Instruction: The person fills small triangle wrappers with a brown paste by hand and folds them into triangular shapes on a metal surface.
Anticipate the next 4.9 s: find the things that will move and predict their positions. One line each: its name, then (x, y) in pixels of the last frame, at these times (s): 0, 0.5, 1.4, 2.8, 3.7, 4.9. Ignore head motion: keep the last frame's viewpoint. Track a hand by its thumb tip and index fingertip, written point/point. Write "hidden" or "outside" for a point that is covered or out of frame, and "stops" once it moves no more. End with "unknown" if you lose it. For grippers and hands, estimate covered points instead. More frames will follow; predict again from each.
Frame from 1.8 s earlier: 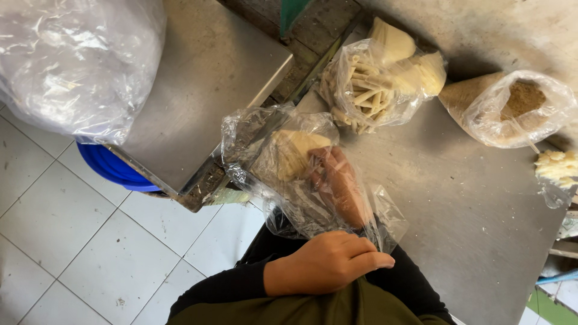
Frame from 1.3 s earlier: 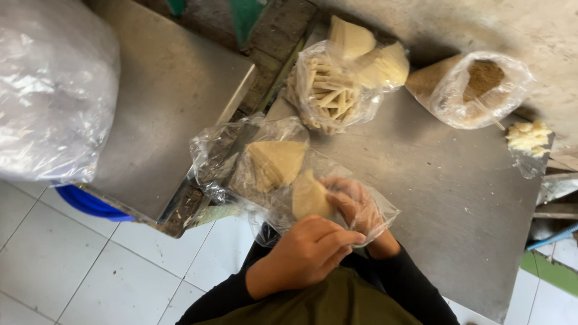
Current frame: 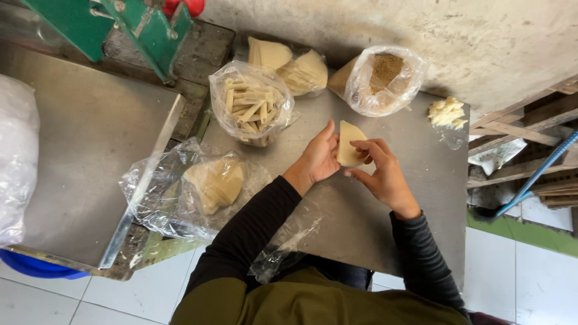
thin triangle wrapper: hidden hidden (419, 121) (392, 130) stops
left hand: (329, 123)/(356, 134) (333, 123)/(362, 140) (337, 149)/(345, 129) (341, 152)/(349, 131) (348, 145)/(364, 138) (353, 162)/(364, 139)
right hand: (347, 173)/(353, 144) (354, 166)/(354, 159) (411, 137)/(412, 135) (411, 292)/(405, 273) (362, 166)/(360, 159) (359, 166)/(358, 164)

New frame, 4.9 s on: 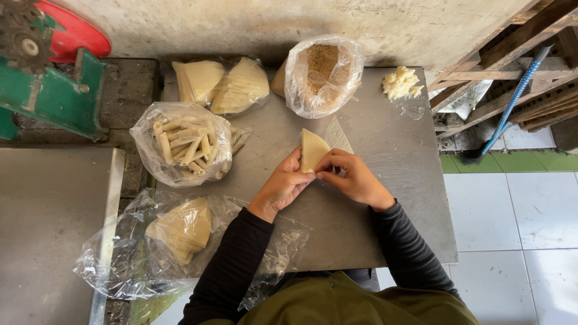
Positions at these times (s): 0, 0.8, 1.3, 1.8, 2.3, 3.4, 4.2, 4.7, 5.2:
stack of triangle wrappers: (313, 150) (311, 149) (303, 146) (301, 146) (301, 145) (312, 148) (314, 148) (304, 146) (300, 144)
thin triangle wrapper: hidden (317, 156) (342, 138) (336, 140) (335, 140) (337, 145) (337, 145) (337, 145) hidden
thin triangle wrapper: hidden hidden hidden hidden hidden hidden hidden (387, 124) (332, 149)
left hand: (313, 172)/(319, 144) (310, 172)/(316, 142) (301, 164)/(303, 136) (298, 163)/(300, 134) (299, 162)/(301, 134) (310, 173)/(316, 139) (312, 172)/(315, 140) (300, 166)/(304, 134) (298, 165)/(299, 132)
right hand: (320, 176)/(319, 173) (325, 161)/(327, 156) (340, 151)/(336, 146) (330, 162)/(324, 155) (329, 163)/(323, 157) (318, 175)/(316, 172) (323, 172)/(321, 171) (382, 127)/(382, 127) (335, 164)/(326, 161)

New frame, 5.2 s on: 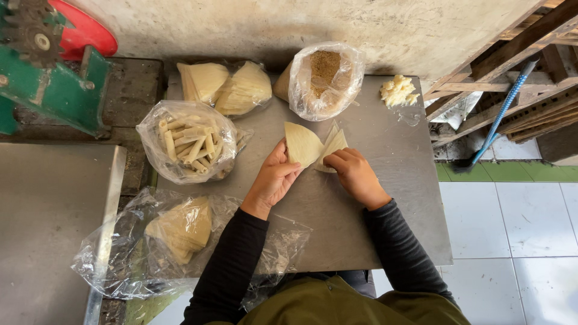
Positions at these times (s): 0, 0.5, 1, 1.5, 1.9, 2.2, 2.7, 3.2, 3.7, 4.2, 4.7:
stack of triangle wrappers: (302, 144) (302, 145) (309, 148) (310, 149) (302, 145) (302, 144) (303, 144) (317, 153) (320, 153) (298, 143) (299, 143)
thin triangle wrapper: hidden hidden hidden (347, 137) (336, 154) (335, 154) (336, 154) (338, 154) (338, 154) (338, 154) hidden
thin triangle wrapper: hidden hidden hidden hidden hidden hidden hidden hidden hidden (374, 135) (332, 159)
left hand: (299, 165)/(301, 133) (299, 164)/(302, 133) (306, 165)/(310, 137) (308, 166)/(311, 138) (300, 161)/(301, 133) (300, 160)/(300, 133) (301, 160)/(301, 133) (307, 179)/(319, 141) (320, 170)/(323, 146) (296, 152)/(293, 130) (295, 152)/(293, 132)
right hand: (335, 165)/(327, 162) (330, 172)/(324, 168) (312, 181)/(321, 159) (368, 135)/(365, 132) (337, 163)/(333, 158) (335, 173)/(328, 168) (329, 178)/(325, 173) (324, 179)/(327, 167) (323, 181)/(328, 173) (366, 150)/(362, 142) (336, 177)/(330, 170)

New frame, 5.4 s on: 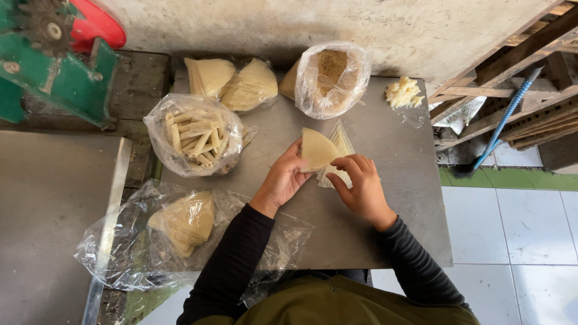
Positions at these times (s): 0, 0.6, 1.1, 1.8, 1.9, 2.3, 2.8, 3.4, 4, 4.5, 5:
stack of triangle wrappers: (317, 149) (318, 153) (307, 146) (308, 145) (308, 145) (323, 155) (324, 160) (307, 144) (309, 145) (329, 161) (333, 161)
thin triangle wrapper: hidden (343, 143) (339, 162) (339, 165) (340, 165) (339, 179) (339, 179) hidden hidden hidden hidden
thin triangle wrapper: hidden hidden hidden hidden hidden hidden (343, 150) (340, 171) (339, 174) (338, 187) (338, 187)
left hand: (304, 160)/(312, 135) (312, 163)/(314, 139) (301, 156)/(300, 134) (302, 155)/(301, 133) (303, 156)/(302, 133) (311, 180)/(320, 142) (315, 170)/(319, 144) (299, 155)/(299, 131) (302, 156)/(303, 132) (319, 182)/(329, 148) (321, 180)/(330, 153)
right hand: (329, 176)/(333, 164) (364, 140)/(361, 136) (347, 183)/(332, 172) (342, 193)/(330, 182) (340, 194)/(330, 183) (329, 185)/(333, 169) (359, 150)/(357, 146) (346, 195)/(336, 187) (343, 199)/(332, 191) (334, 186)/(336, 171) (330, 183)/(333, 172)

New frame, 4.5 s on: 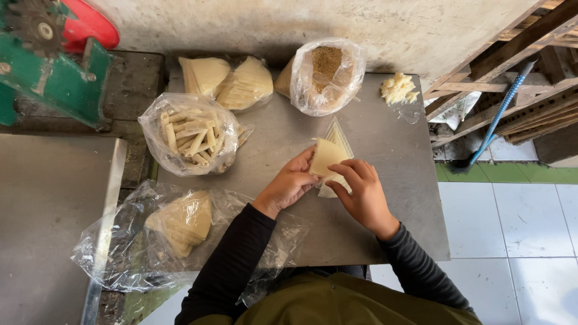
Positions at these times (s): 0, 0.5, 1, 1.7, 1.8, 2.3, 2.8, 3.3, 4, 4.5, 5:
stack of triangle wrappers: (327, 158) (330, 158) (328, 163) (312, 140) (312, 140) (312, 140) (315, 142) (332, 160) (330, 161) (311, 149) (310, 145)
thin triangle wrapper: hidden hidden (340, 160) (340, 173) (340, 174) (340, 175) (339, 176) (338, 187) (338, 187) (338, 187) hidden
thin triangle wrapper: hidden hidden hidden hidden hidden hidden hidden hidden hidden (362, 140) (341, 182)
left hand: (317, 179)/(326, 145) (319, 177)/(328, 150) (316, 172)/(326, 149) (297, 149)/(302, 127) (297, 150)/(302, 127) (298, 149)/(302, 128) (305, 159)/(309, 129) (323, 176)/(327, 149) (325, 177)/(328, 148) (306, 151)/(302, 132) (301, 149)/(298, 130)
right hand: (332, 183)/(334, 168) (328, 180)/(331, 169) (351, 161)/(351, 157) (342, 198)/(335, 187) (340, 200)/(334, 189) (339, 202)/(331, 190) (329, 205)/(329, 190) (330, 181)/(331, 171) (334, 175)/(335, 170) (375, 157)/(372, 150) (351, 208)/(338, 194)

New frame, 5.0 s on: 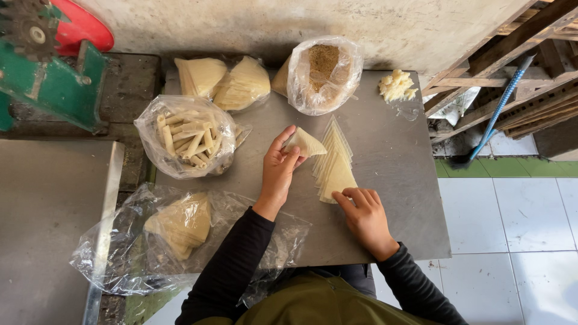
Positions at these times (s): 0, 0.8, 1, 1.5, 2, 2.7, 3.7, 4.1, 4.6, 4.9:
clear plastic bag of wrappers: (181, 237) (181, 237) (181, 237) (181, 237) (181, 237) (181, 237) (181, 237) (181, 237) (179, 244) (186, 276)
stack of triangle wrappers: (306, 144) (320, 151) (332, 169) (328, 167) (307, 146) (313, 176) (336, 193) stops
thin triangle wrapper: hidden hidden hidden hidden (366, 145) (340, 185) hidden hidden hidden hidden
left hand: (298, 147)/(294, 128) (312, 161)/(314, 137) (324, 168)/(328, 147) (326, 170)/(324, 150) (291, 146)/(294, 129) (292, 175)/(296, 154) (332, 200)/(323, 175) (325, 219)/(321, 198) (273, 273)/(274, 245) outside/(321, 255)
right hand: (349, 205)/(336, 192) (336, 196)/(343, 178) (329, 180)/(339, 165) (331, 181)/(337, 173) (369, 168)/(367, 163) (336, 210)/(329, 199) (350, 186)/(351, 175) (356, 188)/(355, 183) (353, 195)/(354, 191) (351, 196)/(356, 187)

